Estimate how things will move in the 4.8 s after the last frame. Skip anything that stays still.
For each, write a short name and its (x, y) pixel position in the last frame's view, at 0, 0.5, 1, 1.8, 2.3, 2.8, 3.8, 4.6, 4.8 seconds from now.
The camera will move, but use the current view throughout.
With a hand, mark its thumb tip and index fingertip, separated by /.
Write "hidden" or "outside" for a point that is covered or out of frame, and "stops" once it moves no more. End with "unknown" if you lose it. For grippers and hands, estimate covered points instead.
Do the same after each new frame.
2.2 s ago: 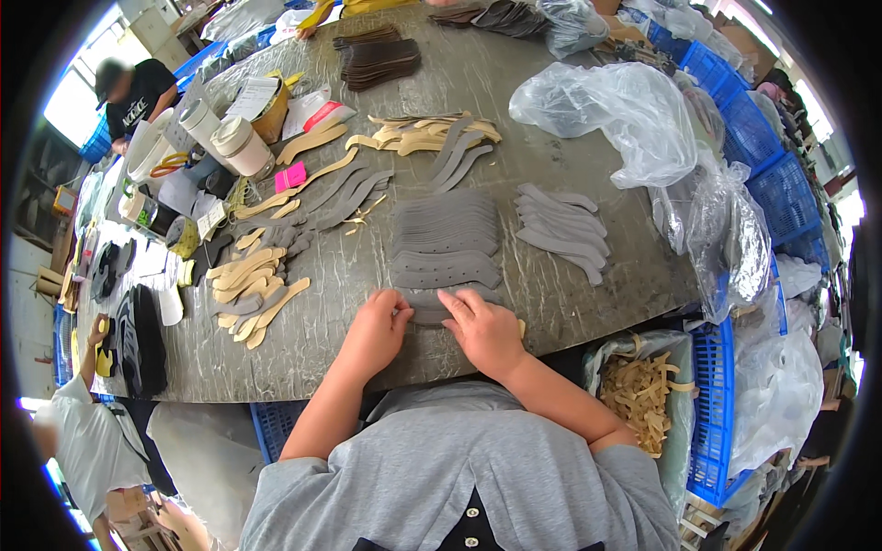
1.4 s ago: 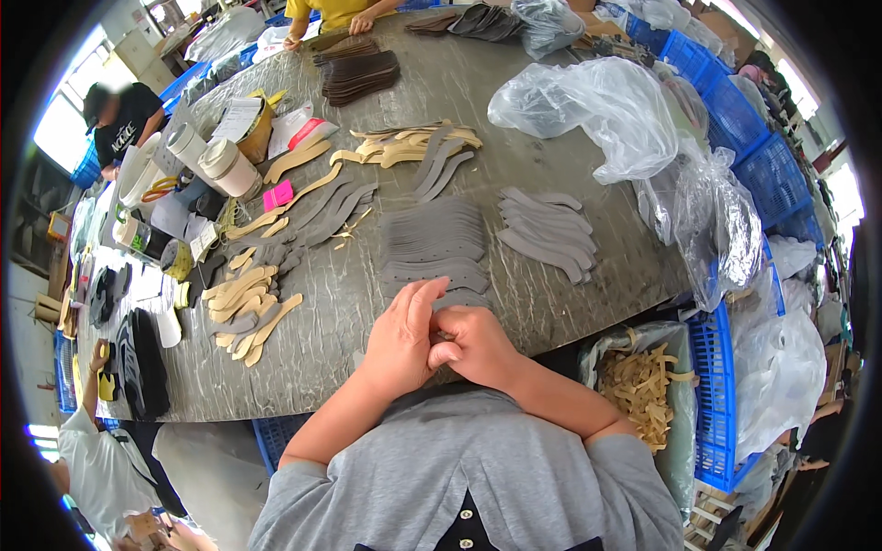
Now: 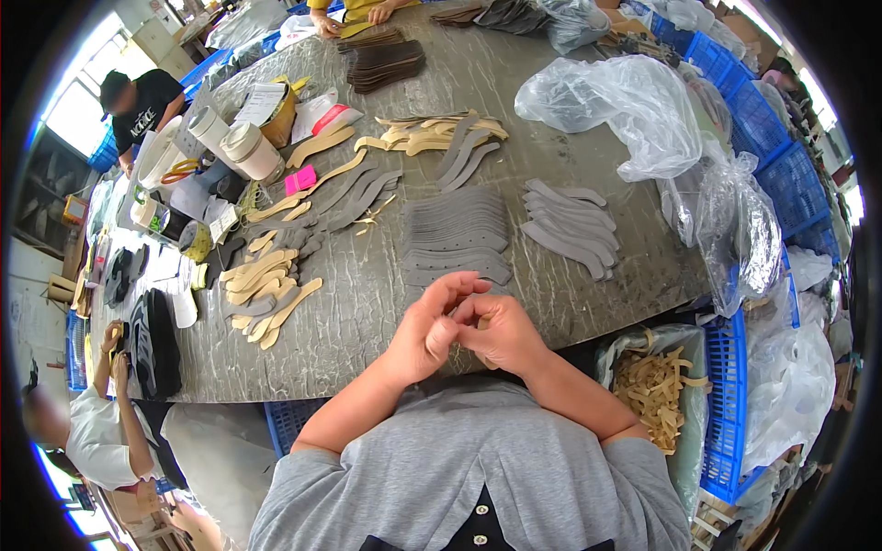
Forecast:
grey curved adhesive strip: hidden (466, 357) (458, 305) (459, 303) (451, 303) (444, 302) (563, 248) stops
bunch of tan backing paper: hidden (484, 336) (560, 347) (527, 337) (554, 321) (544, 315) hidden (580, 319) (545, 337)
left hand: (448, 324)/(473, 274) (457, 319)/(460, 306) (402, 315)/(399, 315) (414, 310)/(408, 309) (413, 309)/(407, 309) (413, 304)/(407, 302) (471, 322)/(465, 279) (402, 308)/(398, 307) (410, 306)/(407, 305)
right hand: (451, 329)/(452, 329) (490, 293)/(481, 296) (546, 298)/(551, 292) (503, 298)/(513, 292) (491, 316)/(465, 304) (476, 320)/(456, 304) (451, 328)/(450, 324) (580, 269)/(587, 264) (518, 296)/(524, 285)

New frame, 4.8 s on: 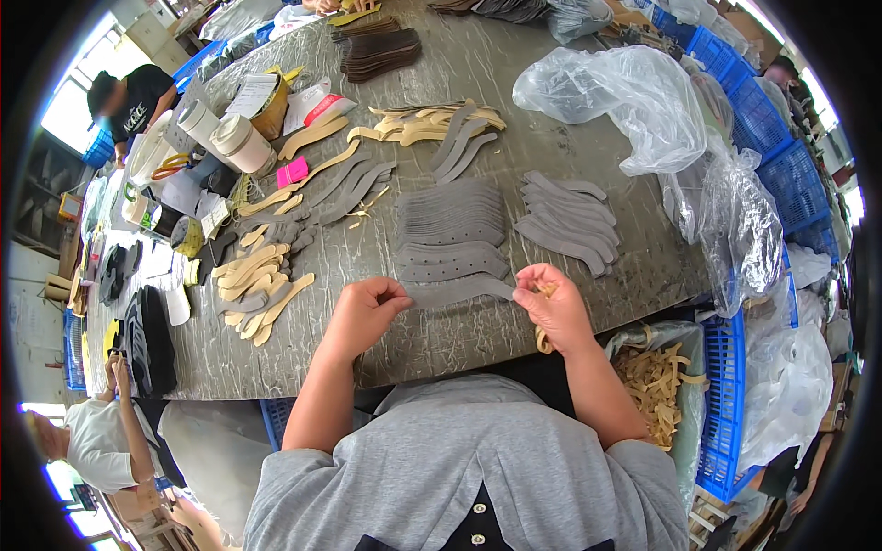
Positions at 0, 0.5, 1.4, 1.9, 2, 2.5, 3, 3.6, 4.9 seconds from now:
grey curved adhesive strip: (460, 289) (456, 291) (447, 309) (566, 250) stops
grey curved adhesive strip: hidden hidden hidden hidden hidden hidden hidden (461, 357) (396, 259)
bunch of tan backing paper: (543, 335) (526, 331) (544, 321) hidden hidden hidden hidden (487, 347) hidden
left hand: (404, 302)/(401, 301) (411, 297)/(407, 294) (426, 307)/(421, 302) (473, 329)/(448, 267) (489, 348)/(461, 264) (486, 355)/(461, 262) (484, 358)/(465, 259) (459, 313)/(471, 297) (353, 290)/(350, 292)
right hand: (516, 292)/(521, 281) (503, 285)/(512, 280) (467, 312)/(460, 295) (480, 310)/(478, 297) (447, 337)/(448, 320) (445, 341)/(447, 325) (449, 335)/(452, 332) (476, 302)/(462, 291) (405, 380)/(387, 351)

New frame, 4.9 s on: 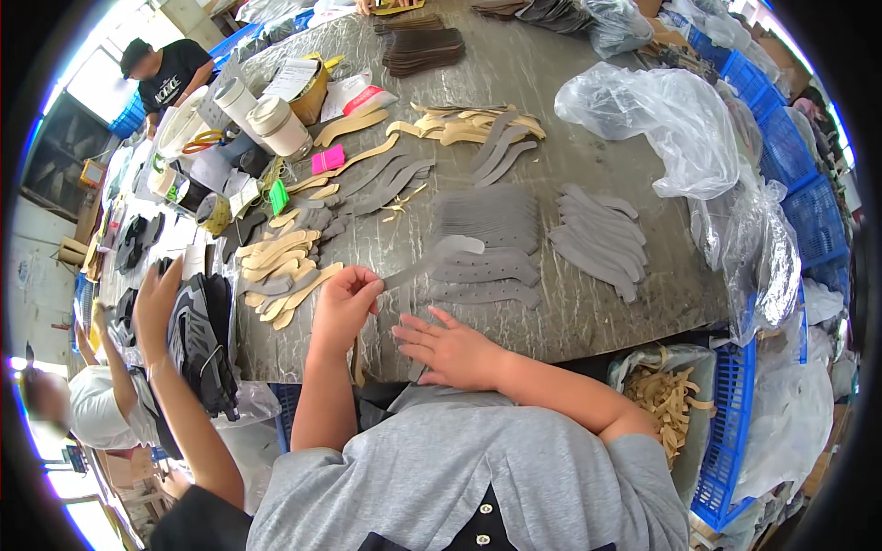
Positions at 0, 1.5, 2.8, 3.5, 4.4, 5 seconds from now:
grey curved adhesive strip: (431, 258) (483, 292) (595, 270) stops
grey curved adhesive strip: hidden hidden hidden (452, 327) (489, 299) (489, 296)
grey perforated shoe piece: hidden hidden (452, 276) (499, 277) stops
bundle of paper-backed grey strips: (358, 361) (413, 355) (407, 354) (414, 364) hidden hidden
left hand: (383, 284)/(380, 285) (439, 293)/(437, 291) (407, 309)/(393, 293) (453, 313)/(465, 296) (427, 308)/(424, 305) (444, 297)/(438, 294)
right hand: (424, 378)/(410, 348) (526, 298)/(525, 289) (464, 316)/(462, 262) (467, 323)/(467, 324) (626, 261)/(631, 265) (533, 291)/(543, 285)

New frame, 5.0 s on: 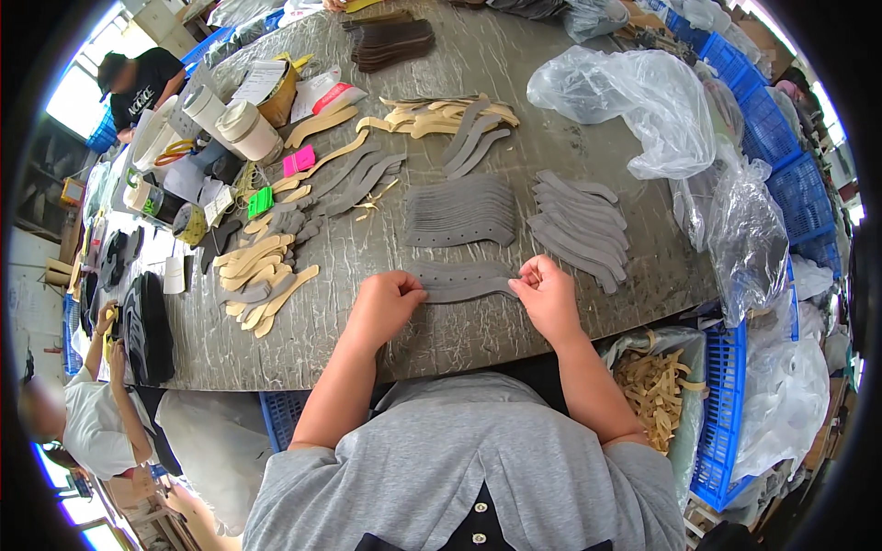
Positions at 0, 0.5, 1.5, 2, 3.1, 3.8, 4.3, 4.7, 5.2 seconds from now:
grey curved adhesive strip: (467, 289) (464, 290) (538, 275) (583, 265) stops
bunch of tan backing paper: hidden hidden hidden hidden (538, 330) (525, 283) (527, 288) (529, 292) (584, 305)
bundle of paper-backed grey strips: hidden hidden hidden hidden (369, 346) (377, 339) (381, 336) (381, 340) (396, 352)
left hand: (421, 293)/(416, 290) (420, 294)/(416, 291) (450, 292)/(441, 254) (469, 307)/(477, 267) (414, 275)/(411, 275) (417, 272)/(412, 271) (417, 272)/(411, 270) (417, 273)/(412, 269) (439, 275)/(434, 251)
right hand: (512, 282)/(522, 275) (508, 286)/(516, 278) (535, 271)/(530, 262) (458, 316)/(457, 317) (510, 277)/(513, 278) (507, 279)/(516, 277) (505, 282)/(508, 274) (472, 299)/(436, 280) (509, 287)/(508, 273)

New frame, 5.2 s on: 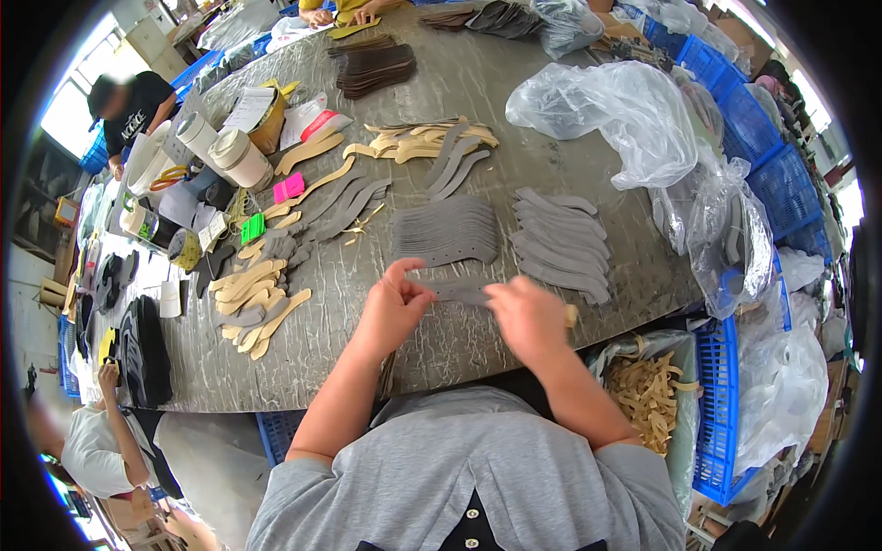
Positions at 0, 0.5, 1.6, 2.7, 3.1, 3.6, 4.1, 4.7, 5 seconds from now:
grey curved adhesive strip: (464, 293) (566, 251) (566, 251) (566, 251) (566, 251) (566, 251) (566, 251) (566, 251) hidden
grey curved adhesive strip: hidden hidden hidden (485, 349) (449, 296) (453, 291) (452, 292) (429, 293) (540, 250)
bunch of tan backing paper: (569, 315) hidden (488, 372) (505, 358) (579, 306) (514, 330) (503, 292) hidden hidden
bundle of paper-backed grey strips: (389, 369) (404, 353) hidden hidden (358, 365) (368, 357) (376, 354) (378, 362) (389, 358)
left hand: (427, 293)/(422, 271) (378, 277)/(429, 251) (445, 356)/(459, 274) (460, 314)/(464, 298) (394, 293)/(393, 292) (404, 288)/(400, 288) (408, 287)/(403, 286) (416, 288)/(411, 289) (424, 278)/(413, 262)
right hand: (496, 303)/(493, 289) (509, 278)/(506, 267) (434, 341)/(435, 337) (484, 299)/(469, 297) (591, 258)/(592, 259) (495, 293)/(503, 289) (494, 293)/(502, 286) (456, 303)/(448, 292) (542, 257)/(537, 252)

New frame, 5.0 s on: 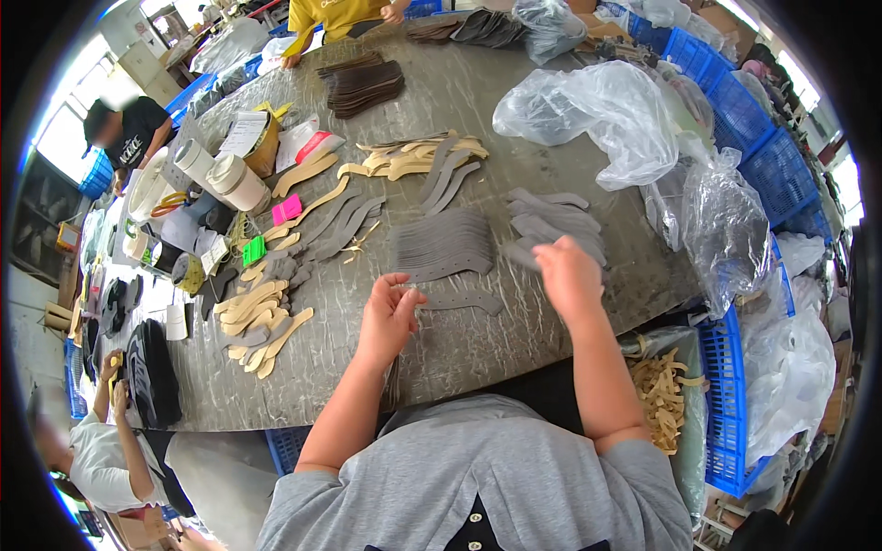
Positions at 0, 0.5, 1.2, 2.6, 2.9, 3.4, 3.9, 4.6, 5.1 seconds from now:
grey curved adhesive strip: (532, 258) (555, 261) (555, 261) (555, 261) (555, 261) (555, 261) (555, 261) hidden hidden
grey curved adhesive strip: hidden hidden (471, 371) (449, 301) (449, 301) (432, 296) (529, 295) (543, 260) (557, 268)
grey curved shoe piece: hidden hidden hidden hidden hidden hidden hidden (537, 206) (483, 361)
bunch of tan backing paper: hidden hidden (487, 370) (502, 327) (499, 321) (508, 313) (608, 330) (605, 303) (514, 355)
bundle of paper-backed grey strips: (391, 372) hidden hidden (377, 358) (378, 360) (398, 353) (420, 345) (437, 301) hidden
left hand: (420, 293)/(408, 278) (473, 355)/(452, 280) (446, 331)/(451, 313) (409, 297)/(403, 295) (408, 296)/(402, 295) (406, 296)/(400, 293) (479, 271)/(473, 256) (485, 227)/(482, 220) (458, 321)/(452, 312)
right hand: (534, 264)/(529, 260) (437, 348)/(433, 338) (461, 319)/(456, 322) (489, 299)/(498, 290) (489, 301)/(495, 292) (452, 315)/(424, 304) (545, 304)/(541, 296) (554, 276)/(549, 265) (468, 323)/(467, 322)

